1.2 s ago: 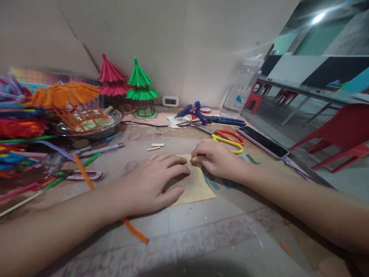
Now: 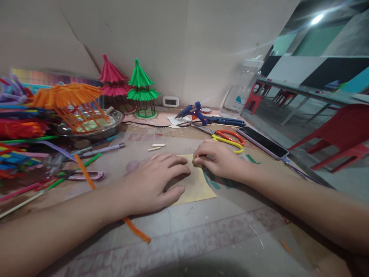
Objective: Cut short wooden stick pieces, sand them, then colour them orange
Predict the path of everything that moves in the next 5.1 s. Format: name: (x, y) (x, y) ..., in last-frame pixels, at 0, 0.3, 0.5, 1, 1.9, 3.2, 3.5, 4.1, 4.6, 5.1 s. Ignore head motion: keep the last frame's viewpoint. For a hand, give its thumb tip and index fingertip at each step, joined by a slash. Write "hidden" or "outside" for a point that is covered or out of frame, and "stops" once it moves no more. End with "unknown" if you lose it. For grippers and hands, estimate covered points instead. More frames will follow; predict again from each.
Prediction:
short wooden stick piece: (194, 160) (194, 160) (194, 155) (197, 153) (195, 153) (188, 152) (180, 158) (182, 160) (185, 148) hidden
left hand: (182, 187)/(190, 176) (182, 187)/(190, 176) (182, 186)/(190, 176) (182, 187)/(189, 176) (183, 186)/(190, 175) (180, 167)/(182, 164) (180, 160)/(179, 159) (181, 162)/(181, 165) (178, 159)/(176, 170) (183, 180)/(183, 181)
right hand: (194, 156)/(194, 161) (193, 156)/(193, 161) (194, 156)/(194, 160) (198, 149)/(198, 152) (197, 153)/(198, 157) (190, 153)/(194, 150) (180, 160)/(182, 162) (176, 170)/(178, 179) (187, 150)/(189, 153) (166, 136)/(163, 136)

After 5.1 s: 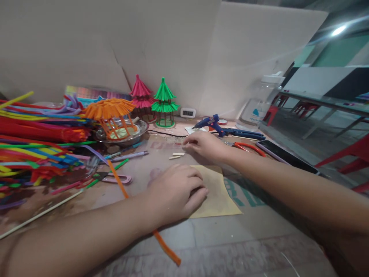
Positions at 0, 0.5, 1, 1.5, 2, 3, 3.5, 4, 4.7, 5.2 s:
short wooden stick piece: (175, 158) (189, 158) (214, 159) (209, 169) (214, 166) (212, 169) (211, 171) (214, 169) (222, 161) (230, 181)
left hand: (207, 191)/(205, 193) (205, 190)/(203, 194) (203, 172)/(196, 177) (206, 176)/(201, 178) (205, 175)/(201, 178) (205, 174)/(205, 175) (200, 176)/(200, 179) (200, 184)/(202, 196) (199, 177)/(205, 179) (196, 182)/(203, 180)
right hand: (186, 146)/(183, 145) (180, 154)/(180, 159) (212, 157)/(210, 160) (208, 164)/(207, 170) (208, 168)/(208, 169) (211, 166)/(212, 171) (206, 169)/(211, 173) (208, 167)/(210, 171) (219, 157)/(218, 163) (226, 184)/(227, 186)

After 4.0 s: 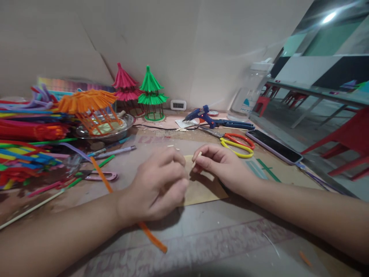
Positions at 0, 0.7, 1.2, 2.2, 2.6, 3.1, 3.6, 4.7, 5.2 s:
short wooden stick piece: (197, 160) (203, 152) (212, 172) (199, 158) (199, 165) (202, 167) (202, 162) (201, 158) (206, 153)
left hand: (184, 176)/(186, 188) (187, 170)/(193, 171) (184, 175)/(192, 172) (192, 181)/(197, 173) (195, 185)/(196, 174) (194, 185)/(195, 175) (193, 184)/(196, 174) (194, 184)/(196, 174) (192, 183)/(199, 171)
right hand: (192, 159)/(196, 163) (202, 148)/(204, 155) (210, 175)/(213, 177) (205, 159)/(195, 160) (201, 161)/(200, 166) (202, 163)/(201, 169) (200, 163)/(201, 169) (200, 157)/(202, 161) (208, 150)/(204, 154)

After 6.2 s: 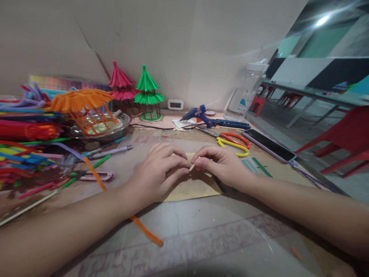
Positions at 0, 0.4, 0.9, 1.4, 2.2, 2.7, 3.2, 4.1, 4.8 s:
short wooden stick piece: (192, 166) (192, 168) (192, 167) (194, 163) (199, 162) (199, 163) (197, 166) (195, 168) (194, 169)
left hand: (189, 169)/(190, 171) (190, 171)/(191, 172) (190, 171)/(191, 172) (192, 170)/(189, 173) (188, 182)/(192, 173) stops
right hand: (192, 162)/(193, 166) (192, 163)/(193, 167) (192, 163)/(194, 168) (192, 164)/(190, 169) (199, 162)/(200, 167) (197, 165)/(200, 170) (197, 167)/(199, 171) stops

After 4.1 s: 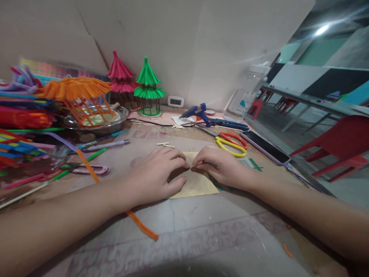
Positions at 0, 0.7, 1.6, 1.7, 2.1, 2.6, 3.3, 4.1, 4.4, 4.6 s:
short wooden stick piece: (193, 166) (192, 167) (202, 159) (199, 161) (192, 167) (193, 163) (196, 141) hidden hidden hidden
short wooden stick piece: (169, 146) (169, 146) (169, 146) (169, 146) (169, 146) (169, 146) (169, 146) (183, 140) (191, 137) (193, 147)
left hand: (184, 178)/(188, 171) (184, 178)/(189, 172) (185, 177)/(190, 171) (188, 172)/(191, 172) (188, 165)/(186, 169) (186, 163)/(188, 159) (182, 169)/(182, 176) (181, 174)/(178, 179) (180, 163)/(179, 174) (181, 157)/(182, 159)
right hand: (196, 165)/(195, 168) (194, 165)/(195, 171) (200, 157)/(202, 163) (199, 156)/(198, 164) (193, 168)/(192, 173) (194, 166)/(194, 173) (201, 140)/(200, 144) (169, 146)/(169, 150) (189, 140)/(190, 142) (194, 149)/(195, 151)

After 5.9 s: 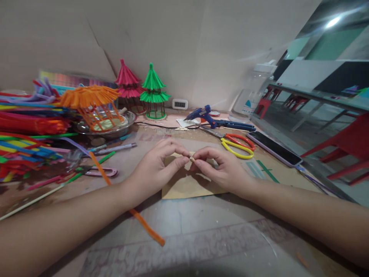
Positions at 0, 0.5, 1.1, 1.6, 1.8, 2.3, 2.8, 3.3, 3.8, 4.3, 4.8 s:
short wooden stick piece: (191, 158) (192, 159) (191, 160) (191, 161) (190, 161) (194, 157) (193, 156) (192, 157) (197, 158) (203, 152) (202, 162)
left hand: (187, 158)/(188, 163) (188, 158)/(188, 163) (187, 158)/(186, 164) (187, 159)/(185, 166) (187, 160)/(184, 166) (183, 167)/(183, 175) (190, 158)/(189, 156) (189, 158)/(186, 161) (191, 164)/(189, 168) (189, 167)/(192, 166) (191, 179)/(193, 169)
right hand: (195, 162)/(192, 163) (194, 163)/(191, 164) (194, 163)/(191, 165) (193, 165)/(191, 165) (193, 165)/(190, 166) (195, 159)/(195, 159) (196, 160)/(193, 161) (197, 160)/(195, 158) (196, 160)/(192, 161) (199, 148)/(202, 154) (201, 162)/(206, 166)

